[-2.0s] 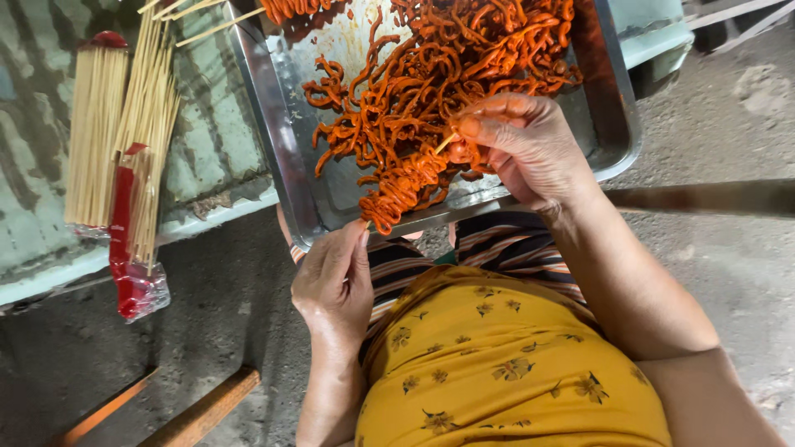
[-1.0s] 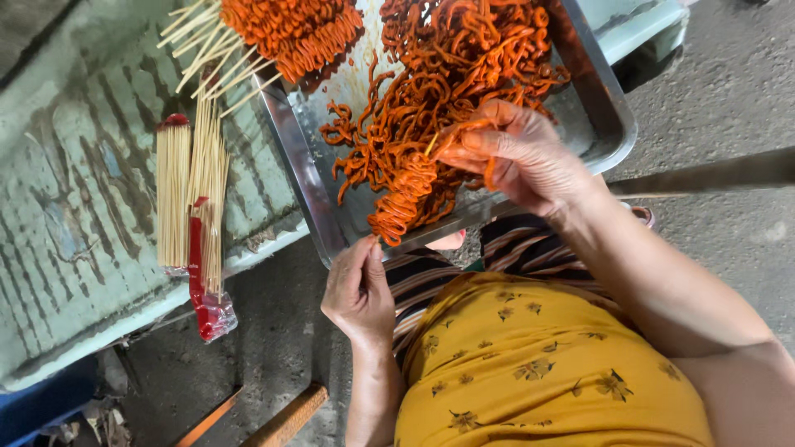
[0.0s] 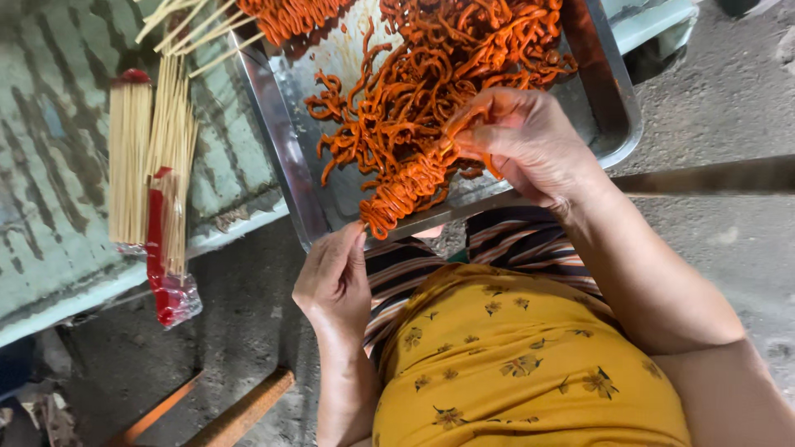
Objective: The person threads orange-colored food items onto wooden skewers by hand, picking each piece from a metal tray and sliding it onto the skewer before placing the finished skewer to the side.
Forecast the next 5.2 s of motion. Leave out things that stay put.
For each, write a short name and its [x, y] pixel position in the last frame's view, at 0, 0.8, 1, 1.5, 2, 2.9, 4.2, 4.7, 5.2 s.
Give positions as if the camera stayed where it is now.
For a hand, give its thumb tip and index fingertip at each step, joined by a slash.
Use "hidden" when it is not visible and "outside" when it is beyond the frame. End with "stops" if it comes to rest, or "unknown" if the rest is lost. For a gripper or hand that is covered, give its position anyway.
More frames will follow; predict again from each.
orange marinated food strand: [470, 129] [462, 129] [455, 128] [462, 125] [453, 132] [452, 152] [451, 122] [456, 120] [450, 137]
right hand: [473, 136]/[464, 115] [479, 112]/[477, 105] [478, 120]/[468, 112] [480, 104]/[473, 92] [470, 121]/[465, 112] [454, 144]/[447, 126] [477, 108]/[476, 90] [477, 114]/[470, 96] [458, 136]/[457, 108]

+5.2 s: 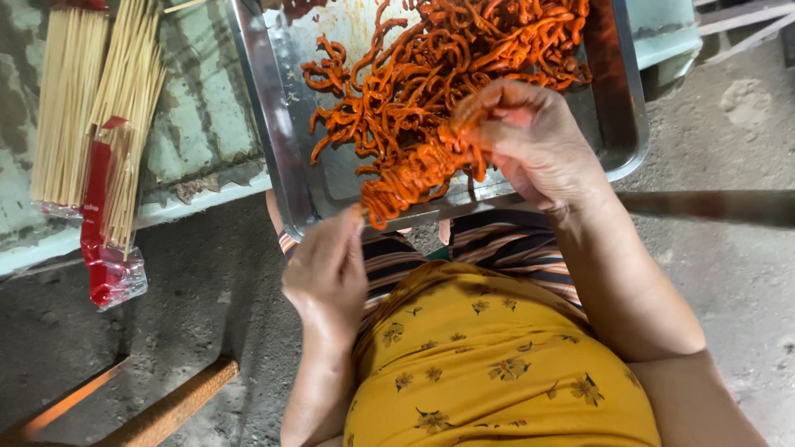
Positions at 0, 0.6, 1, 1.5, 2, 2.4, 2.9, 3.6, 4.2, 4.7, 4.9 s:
wooden skewer with coiled orange food: [411, 175] [416, 166] [417, 167] [416, 169] [418, 169] [415, 167] [412, 151] [439, 135] [443, 137] stops
orange marinated food strand: [467, 133] [464, 119] [463, 120] [461, 115] [463, 121] [446, 124] [439, 109] [471, 91] [472, 86] [472, 94] [474, 92]
left hand: [359, 218]/[356, 207] [366, 220]/[358, 211] [366, 221]/[361, 211] [367, 227]/[361, 216] [370, 227]/[362, 214] [369, 229]/[365, 212] [365, 210]/[359, 203] [398, 199]/[391, 190] [402, 201]/[395, 194] stops
right hand: [475, 133]/[478, 103] [491, 117]/[488, 93] [487, 119]/[492, 97] [476, 136]/[485, 94] [484, 124]/[486, 96] [470, 135]/[465, 110] [511, 105]/[508, 89] [431, 168]/[427, 129] [427, 179]/[418, 129] [443, 155]/[439, 139] [438, 164]/[433, 134]

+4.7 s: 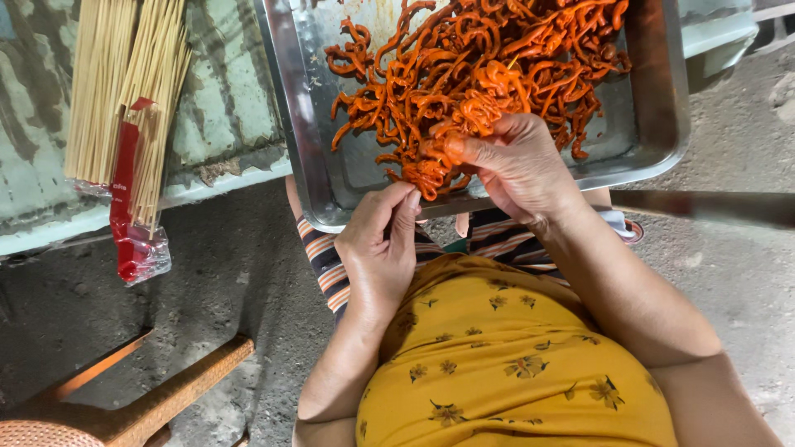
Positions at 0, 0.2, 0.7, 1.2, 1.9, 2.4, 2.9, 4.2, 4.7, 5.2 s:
wooden skewer with coiled orange food: [462, 130] [463, 130] [455, 136] [455, 141] [452, 146] [433, 148] [428, 151] [444, 160] [442, 163] [435, 168]
orange marinated food strand: [497, 81] [499, 79] [491, 86] [494, 90] [484, 110] [475, 122] [491, 111] [510, 94] [512, 91] [504, 104]
left hand: [415, 194]/[410, 187] [416, 194]/[409, 187] [415, 199]/[408, 192] [417, 199]/[411, 194] [409, 201]/[404, 194] [396, 199]/[389, 194] [387, 204]/[380, 197] [402, 209]/[391, 201] [402, 213]/[394, 204] [386, 219]/[384, 215]
right hand: [463, 145]/[459, 127] [457, 153]/[453, 122] [474, 118]/[460, 102] [502, 116]/[456, 98] [500, 96]/[488, 98] [494, 159]/[481, 150] [512, 126]/[515, 106] [531, 100]/[533, 86] [537, 91]/[537, 75] [519, 114]/[524, 84]

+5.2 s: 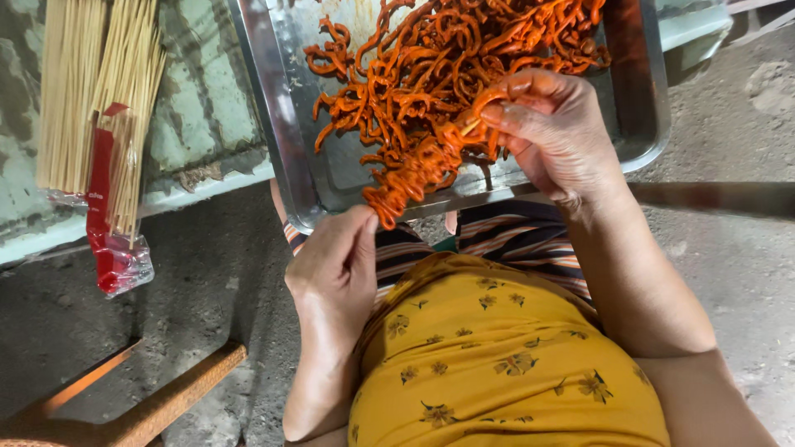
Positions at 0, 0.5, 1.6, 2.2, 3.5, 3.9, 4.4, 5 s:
orange marinated food strand: [487, 103] [485, 98] [479, 103] [470, 127] [502, 101] [497, 106] [494, 106] [479, 120]
left hand: [373, 222]/[370, 218] [377, 216]/[368, 210] [373, 214]/[364, 203] [388, 217]/[379, 209] [386, 212]/[377, 206] [384, 215]/[376, 209] [378, 213]/[369, 205] [376, 210]/[367, 200]
right hand: [502, 112]/[505, 82] [515, 91]/[508, 76] [509, 103]/[496, 87] [482, 117]/[480, 107] [523, 92]/[519, 76] [516, 114]/[520, 89] [522, 91]/[513, 81] [508, 116]/[497, 107]

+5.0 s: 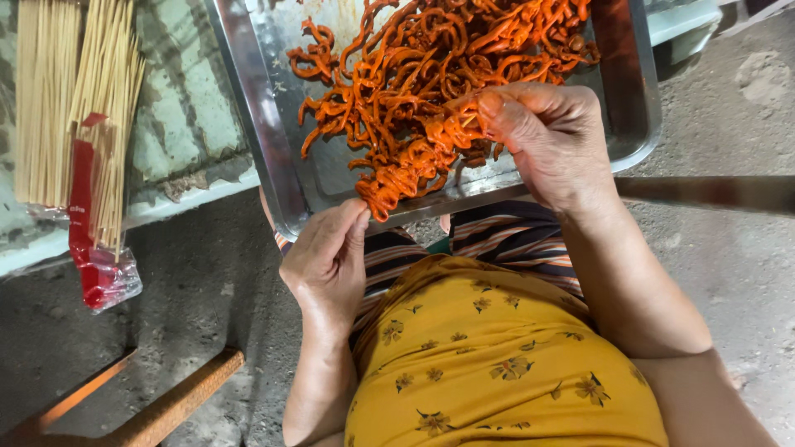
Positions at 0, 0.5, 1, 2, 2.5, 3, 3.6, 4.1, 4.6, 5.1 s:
orange marinated food strand: [470, 115] [463, 123] [461, 115] [453, 114] [469, 114] [465, 104] [463, 118] [461, 125] [480, 108] [467, 114]
left hand: [366, 210]/[356, 200] [379, 215]/[370, 207] [379, 214]/[369, 207] [375, 211]/[365, 206] [378, 218]/[368, 213] [373, 218]/[363, 210] stops
right hand: [499, 110]/[488, 101] [490, 102]/[477, 116] [508, 89]/[513, 66] [503, 83]/[498, 69] [499, 81]/[486, 79] [496, 107]/[492, 84] [501, 105]/[497, 89] [492, 98]/[495, 67] [506, 94]/[505, 82] [493, 106]/[492, 86]

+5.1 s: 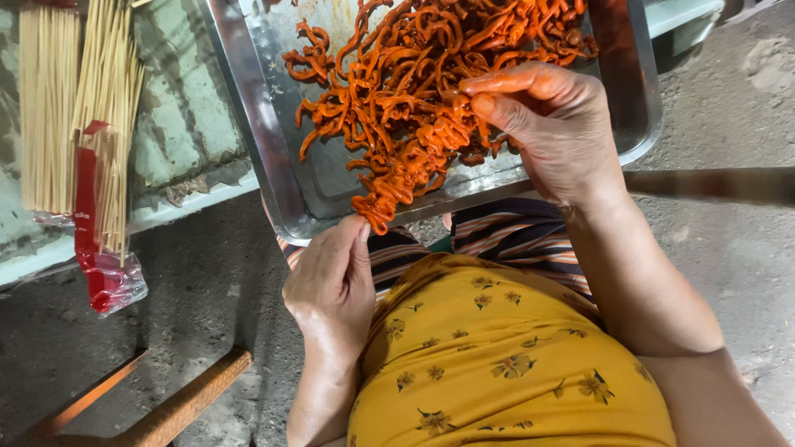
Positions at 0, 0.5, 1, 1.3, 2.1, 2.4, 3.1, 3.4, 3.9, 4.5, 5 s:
wooden skewer with coiled orange food: [415, 163] [414, 165] [423, 166] [418, 161] [407, 163] [421, 168] [416, 165] [412, 164] [416, 148] [424, 147] [429, 144]
orange marinated food strand: [460, 113] [452, 125] [467, 121] [463, 109] [449, 105] [462, 130] [465, 111] [460, 111] [453, 100] [459, 99] [468, 92]
left hand: [366, 227]/[357, 219] [369, 221]/[360, 214] [375, 224]/[365, 217] [370, 222]/[361, 214] [368, 224]/[357, 214] [370, 226]/[360, 221] [362, 225]/[352, 220] [362, 226]/[351, 222] [372, 211]/[366, 207] [377, 206]/[368, 201] [379, 209]/[369, 202]
right hand: [485, 104]/[484, 84] [497, 96]/[489, 71] [491, 83]/[491, 63] [504, 87]/[493, 78] [482, 105]/[481, 88] [494, 96]/[469, 74] [497, 103]/[499, 74] [497, 101]/[506, 74] [490, 101]/[491, 67] [481, 95]/[475, 68] [486, 87]/[493, 66]

